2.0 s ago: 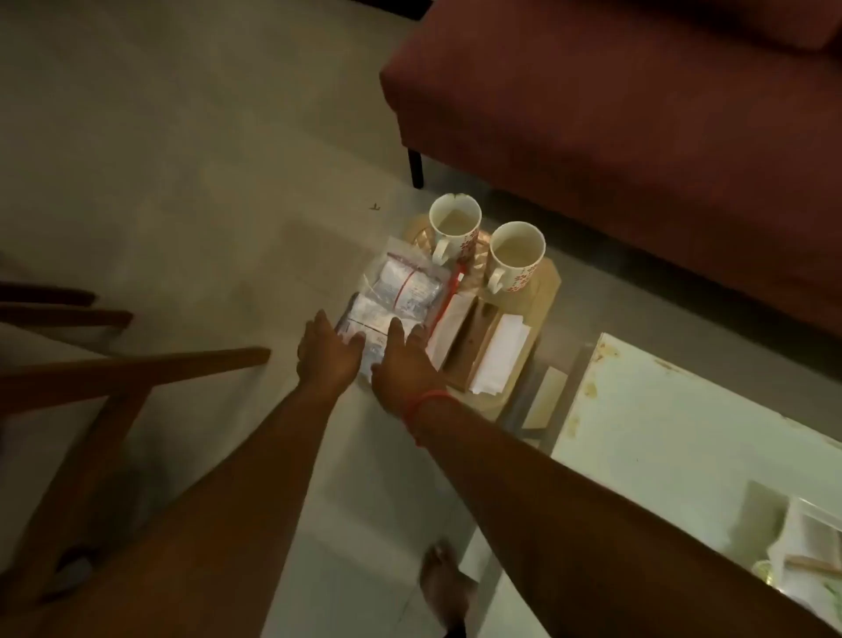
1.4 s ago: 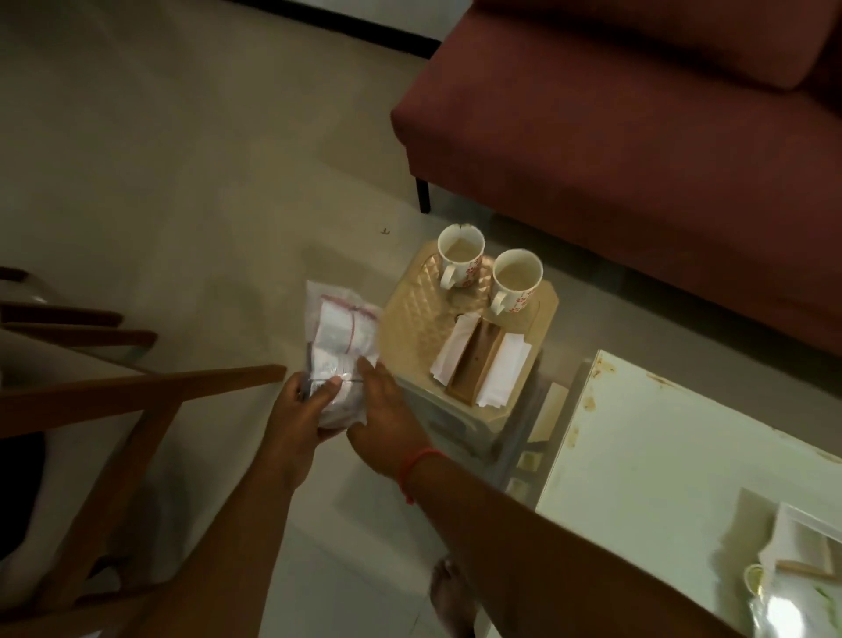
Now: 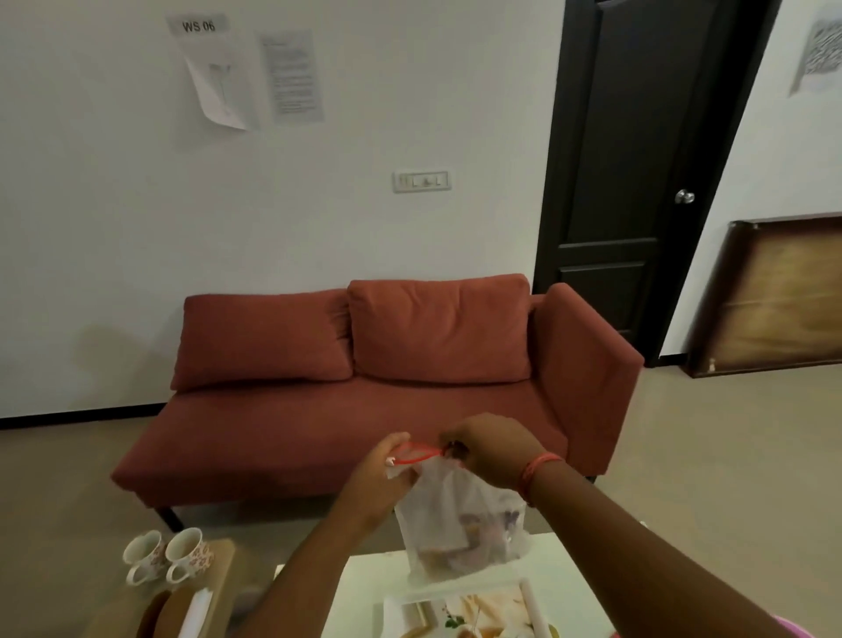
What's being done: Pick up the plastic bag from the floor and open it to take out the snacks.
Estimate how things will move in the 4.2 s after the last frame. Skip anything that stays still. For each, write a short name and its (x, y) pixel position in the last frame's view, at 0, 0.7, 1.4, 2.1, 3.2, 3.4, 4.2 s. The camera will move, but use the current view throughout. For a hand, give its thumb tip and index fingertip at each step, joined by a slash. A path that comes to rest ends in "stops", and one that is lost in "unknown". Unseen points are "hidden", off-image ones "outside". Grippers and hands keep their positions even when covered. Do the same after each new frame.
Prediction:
clear plastic bag with red zipper: (458, 516) (381, 529) (480, 552) (454, 509) (370, 444) (380, 457) (392, 493)
left hand: (421, 466)/(415, 436) (393, 435)/(391, 441) (406, 474)/(415, 473) (406, 426)/(410, 443) (316, 351)/(329, 362) (338, 348)/(350, 358) (363, 354)/(372, 358)
right hand: (452, 447)/(440, 449) (449, 400)/(433, 400) (425, 413)/(433, 418) (452, 412)/(454, 411) (426, 399)/(425, 401) (405, 403)/(401, 407) (381, 413)/(377, 421)

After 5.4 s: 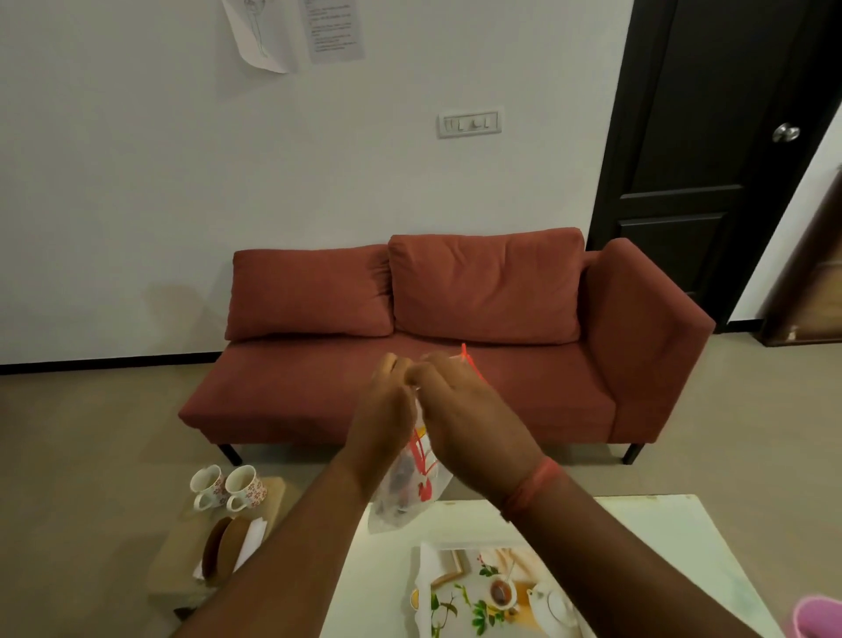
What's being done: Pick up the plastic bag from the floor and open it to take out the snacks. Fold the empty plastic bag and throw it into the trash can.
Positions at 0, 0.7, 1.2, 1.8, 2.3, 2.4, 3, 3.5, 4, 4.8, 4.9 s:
clear plastic bag with red zipper: (413, 471) (497, 441) (476, 449) (407, 436) (409, 449) (409, 443) (404, 457) (420, 497) (428, 633) (450, 583) (467, 547)
red and yellow aloo bhujia packet: hidden hidden hidden hidden (508, 447) (510, 445) (554, 423) (581, 409) (551, 612) (544, 606) (543, 606)
salted peanuts packet: hidden hidden hidden hidden (464, 395) (477, 388) (500, 399) (614, 375) (532, 570) (519, 589) (517, 591)
left hand: (410, 385)/(415, 377) (473, 386)/(487, 388) (418, 356)/(426, 341) (350, 401)/(356, 413) (335, 416)/(346, 428) (334, 413)/(343, 424) (335, 430)/(341, 435) (336, 469)/(335, 475) (345, 587)/(346, 610) (401, 602)/(404, 603) (425, 592)/(433, 582)

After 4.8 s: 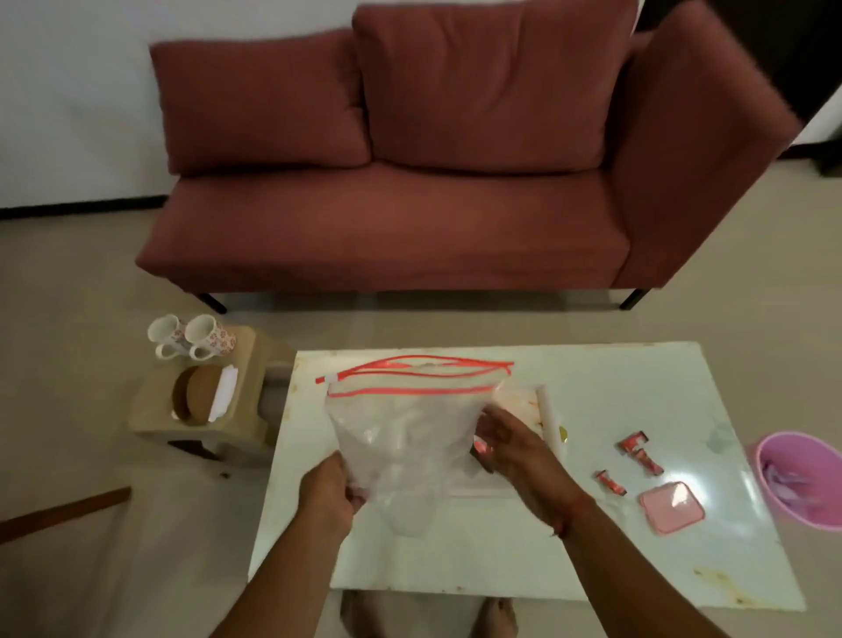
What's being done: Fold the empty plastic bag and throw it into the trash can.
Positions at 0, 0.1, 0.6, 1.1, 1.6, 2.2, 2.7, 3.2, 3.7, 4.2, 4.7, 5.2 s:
clear plastic bag with red zipper: (410, 437) (423, 408) (432, 341) (309, 317) (244, 315) (499, 300) (696, 401) (756, 300) (625, 267) (553, 215) (535, 165) (560, 209)
left hand: (354, 455)/(359, 455) (375, 451)/(386, 441) (306, 375)/(334, 386) (187, 272)/(234, 294) (94, 234)/(12, 171) (303, 182)/(294, 208) (549, 187)/(573, 155) outside/(564, 76) (630, 235)/(570, 63) (363, 13)/(426, 44) (327, 115)/(363, 16) (551, 240)/(542, 169)
right hand: (485, 454)/(474, 413) (475, 439)/(470, 396) (516, 311)/(498, 324) (395, 247)/(364, 260) (334, 287)/(359, 156) (694, 193)/(712, 168) outside (803, 161)/(762, 144) (706, 161)/(671, 106) (707, 74)/(702, 101) (581, 167)/(596, 32) (597, 240)/(630, 139)

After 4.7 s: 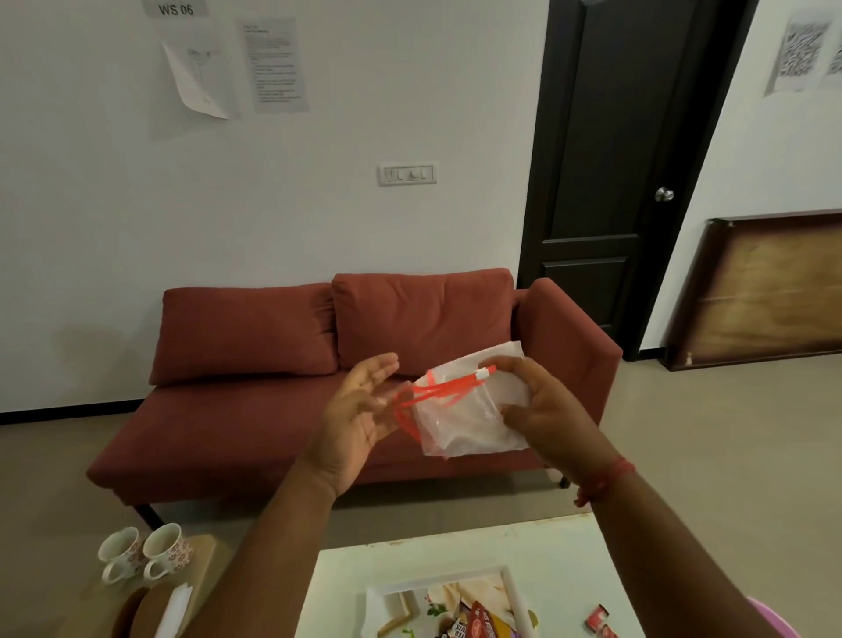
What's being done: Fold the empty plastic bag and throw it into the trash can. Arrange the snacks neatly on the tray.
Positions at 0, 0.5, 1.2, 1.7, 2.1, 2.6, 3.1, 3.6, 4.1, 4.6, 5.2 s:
clear plastic bag with red zipper: (468, 405) (482, 420) (764, 585) outside (751, 622) (742, 633) stops
red and yellow aloo bhujia packet: (484, 624) (484, 624) (484, 624) (484, 624) (484, 624) (484, 624) (484, 624) outside (500, 595) (507, 577) (511, 587)
salted peanuts packet: (457, 627) (457, 627) (457, 627) (457, 627) (457, 627) (457, 627) (457, 627) (470, 611) (490, 588) stops
left hand: (393, 394)/(401, 357) (480, 435)/(472, 402) (777, 572)/(729, 557) outside/(731, 619) (712, 632)/(710, 613) (613, 596)/(592, 563) outside/(427, 607) outside/(459, 622) (478, 598)/(469, 589) (503, 618)/(502, 582) (515, 627)/(499, 593)
right hand: (486, 405)/(481, 369) (500, 434)/(503, 392) (780, 606)/(786, 571) outside/(781, 634) (738, 631)/(746, 610) (647, 585)/(655, 561) outside/(521, 611) (492, 637)/(488, 607) (514, 611)/(511, 597) (521, 571)/(525, 581) (525, 577)/(524, 582)

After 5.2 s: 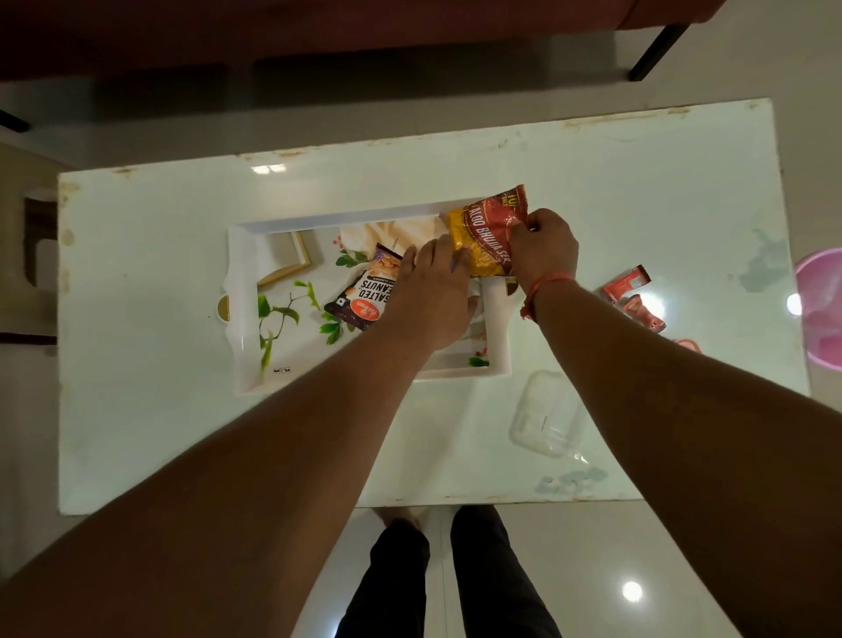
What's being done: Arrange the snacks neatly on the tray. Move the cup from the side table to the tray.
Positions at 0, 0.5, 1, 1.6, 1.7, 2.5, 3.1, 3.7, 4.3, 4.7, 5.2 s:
salted peanuts packet: (368, 292) (364, 312) (434, 332) (476, 322) stops
white mug with red pattern: hidden hidden hidden hidden hidden outside outside outside outside outside (72, 202)
left hand: (476, 295)/(463, 245) (376, 293)/(357, 308) (420, 339)/(410, 331) (467, 357)/(460, 315) (459, 356)/(451, 311) (43, 342)/(7, 292) outside outside outside outside outside
right hand: (519, 221)/(516, 228) (403, 308)/(417, 311) (473, 313)/(481, 305) (503, 313)/(520, 301) (503, 311)/(534, 299) (81, 327)/(118, 248) outside outside outside outside (57, 234)/(38, 160)

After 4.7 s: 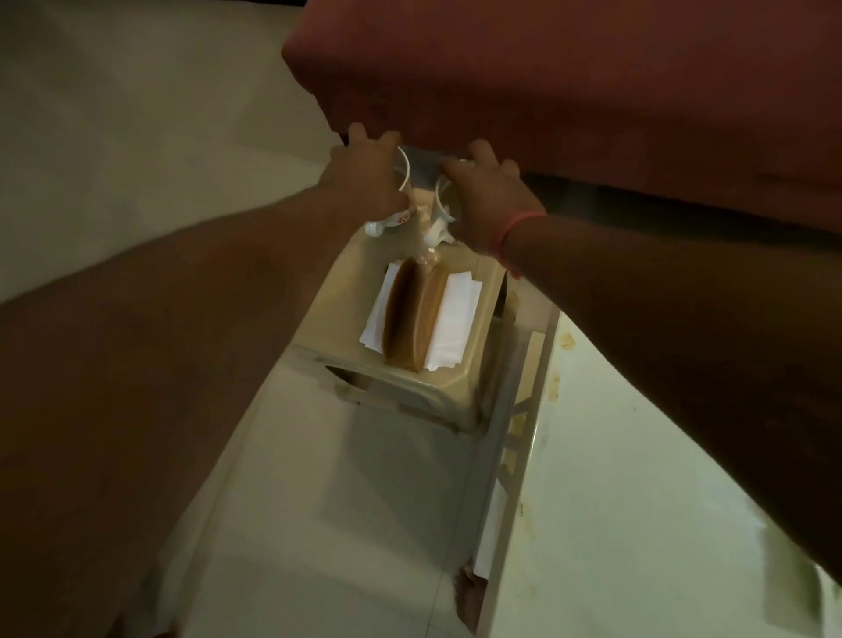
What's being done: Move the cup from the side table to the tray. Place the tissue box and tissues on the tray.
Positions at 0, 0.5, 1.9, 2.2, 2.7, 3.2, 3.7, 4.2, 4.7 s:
white mug with red pattern: (392, 187) (777, 267) outside outside outside outside outside stops
white mug with red pattern: (450, 207) outside outside outside outside stops
wooden tissue holder: (414, 313) (414, 313) (414, 313) (414, 313) (414, 313) (414, 313) (414, 313) (414, 313) (421, 294)
left hand: (406, 204)/(393, 145) (738, 312)/(807, 237) outside outside outside outside (796, 451)/(730, 391) (373, 317)/(349, 300) (389, 280)/(409, 287)
right hand: (457, 227)/(439, 168) (827, 423)/outside outside outside outside outside outside (456, 373)/(471, 321) (404, 329)/(410, 306)

